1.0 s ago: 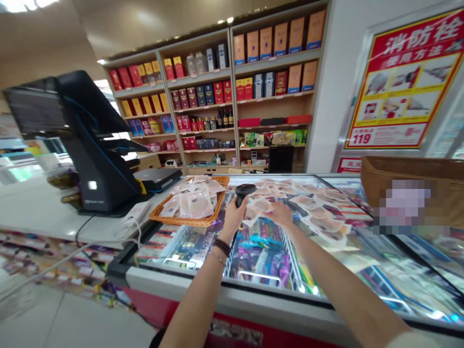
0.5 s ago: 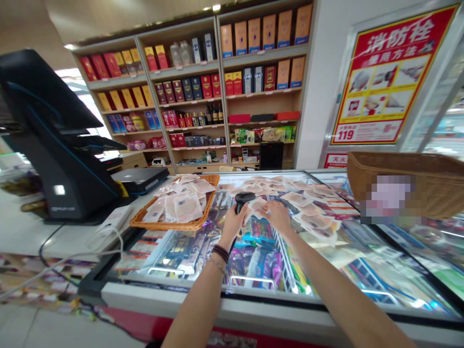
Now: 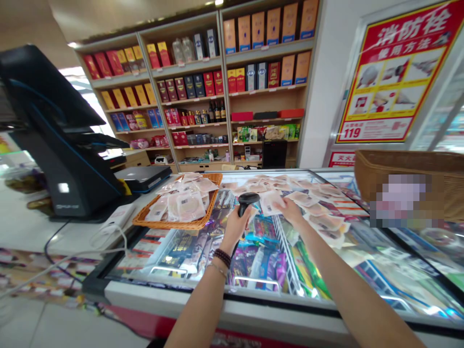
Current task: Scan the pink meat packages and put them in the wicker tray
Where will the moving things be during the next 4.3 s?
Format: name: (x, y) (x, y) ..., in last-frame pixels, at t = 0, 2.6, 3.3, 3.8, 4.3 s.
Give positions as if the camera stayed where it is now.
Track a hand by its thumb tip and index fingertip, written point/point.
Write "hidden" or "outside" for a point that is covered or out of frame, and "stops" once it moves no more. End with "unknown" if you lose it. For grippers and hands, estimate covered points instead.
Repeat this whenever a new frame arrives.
black handheld barcode scanner: (246, 201) (194, 189) (251, 201) (256, 205) (255, 204)
pink meat package: hidden (243, 215) (275, 204) (280, 200) (281, 197)
left hand: (253, 204)/(247, 214) (200, 192)/(196, 205) (257, 206)/(249, 216) (262, 210)/(253, 219) (262, 211)/(253, 219)
right hand: (269, 203)/(276, 202) (236, 192)/(238, 187) (277, 204)/(285, 201) (284, 199)/(284, 200) (285, 197)/(287, 200)

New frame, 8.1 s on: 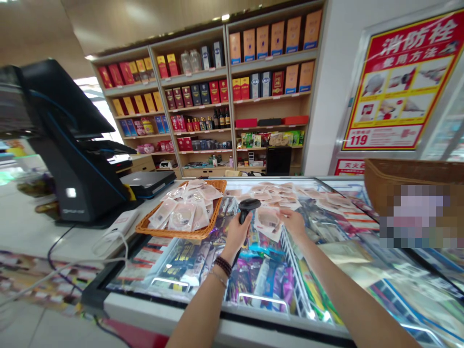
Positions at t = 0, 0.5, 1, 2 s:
pink meat package: (268, 217) (277, 209) (282, 198) (283, 200)
right hand: (276, 212)/(278, 213) (285, 202)/(287, 202) (283, 201)/(286, 197) (282, 201)/(284, 198)

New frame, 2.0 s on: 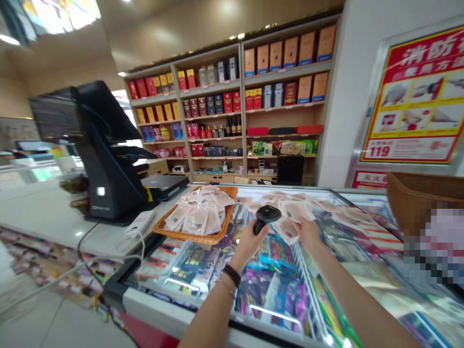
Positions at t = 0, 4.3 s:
black handheld barcode scanner: (266, 216) (255, 199)
left hand: (271, 224)/(264, 230) (259, 205)/(253, 215)

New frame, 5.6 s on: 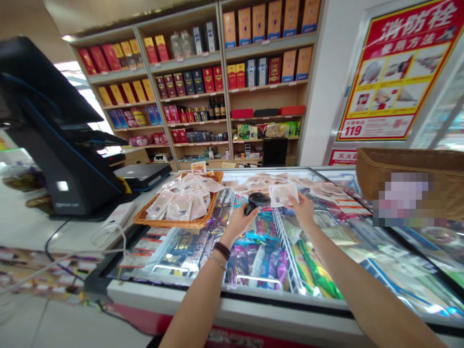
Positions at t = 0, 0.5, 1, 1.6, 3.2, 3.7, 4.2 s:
black handheld barcode scanner: (257, 201) (185, 173) (205, 176) (229, 179) (256, 200) stops
pink meat package: (283, 194) (233, 174) (200, 180) hidden hidden hidden hidden
pink meat package: hidden hidden hidden (280, 196) (290, 210) (285, 195) (284, 195)
left hand: (261, 208)/(252, 215) (191, 179)/(188, 190) unknown
right hand: (287, 195)/(290, 194) (235, 172)/(240, 170) (202, 167)/(205, 169) (290, 180)/(292, 181) (285, 212)/(291, 210) (283, 197)/(290, 200) (283, 197)/(290, 202)

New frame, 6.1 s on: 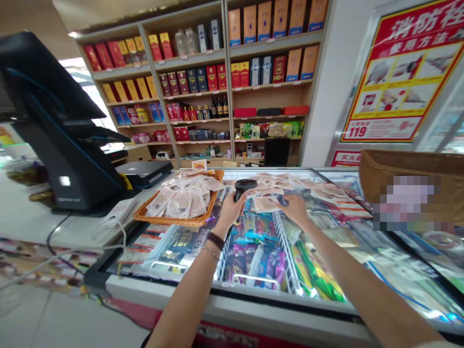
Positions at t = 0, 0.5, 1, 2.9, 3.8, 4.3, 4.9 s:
black handheld barcode scanner: (244, 187) (253, 198) (255, 199) (196, 172) (159, 178) (228, 176) (245, 194)
pink meat package: (265, 204) (269, 204) (272, 199) (243, 168) (198, 180) hidden hidden
left hand: (249, 191)/(242, 201) (258, 204)/(251, 212) (259, 206)/(252, 214) (201, 177)/(199, 189) (165, 184)/(163, 199) (234, 182)/(228, 194) (251, 198)/(245, 208)
right hand: (274, 201)/(280, 200) (274, 207)/(279, 201) (276, 198)/(281, 198) (251, 170)/(257, 171) (205, 174)/(204, 172) unknown

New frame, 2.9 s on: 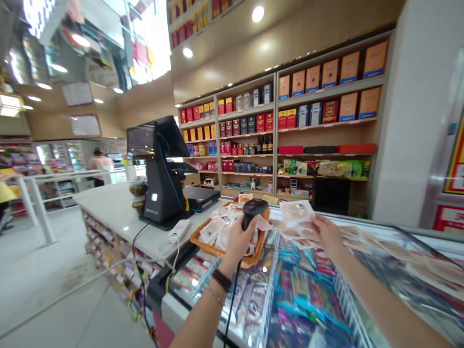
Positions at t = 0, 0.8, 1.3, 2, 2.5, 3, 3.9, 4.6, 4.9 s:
black handheld barcode scanner: (253, 209) (222, 209) (285, 220) (300, 243) (306, 246) (309, 246) (278, 221) (225, 209) (235, 209)
pink meat package: (297, 211) (247, 214) hidden hidden hidden hidden hidden hidden hidden
pink meat package: hidden hidden hidden (327, 251) (330, 265) (346, 254) (328, 239) hidden hidden
left hand: (258, 215)/(253, 226) (226, 216)/(221, 229) (293, 227)/(282, 238) (309, 250)/(300, 261) (313, 255)/(303, 264) (317, 257)/(306, 265) (285, 229)/(277, 240) (230, 215)/(224, 227) (240, 216)/(233, 227)
right hand: (306, 214)/(314, 216) (254, 209)/(254, 207) unknown

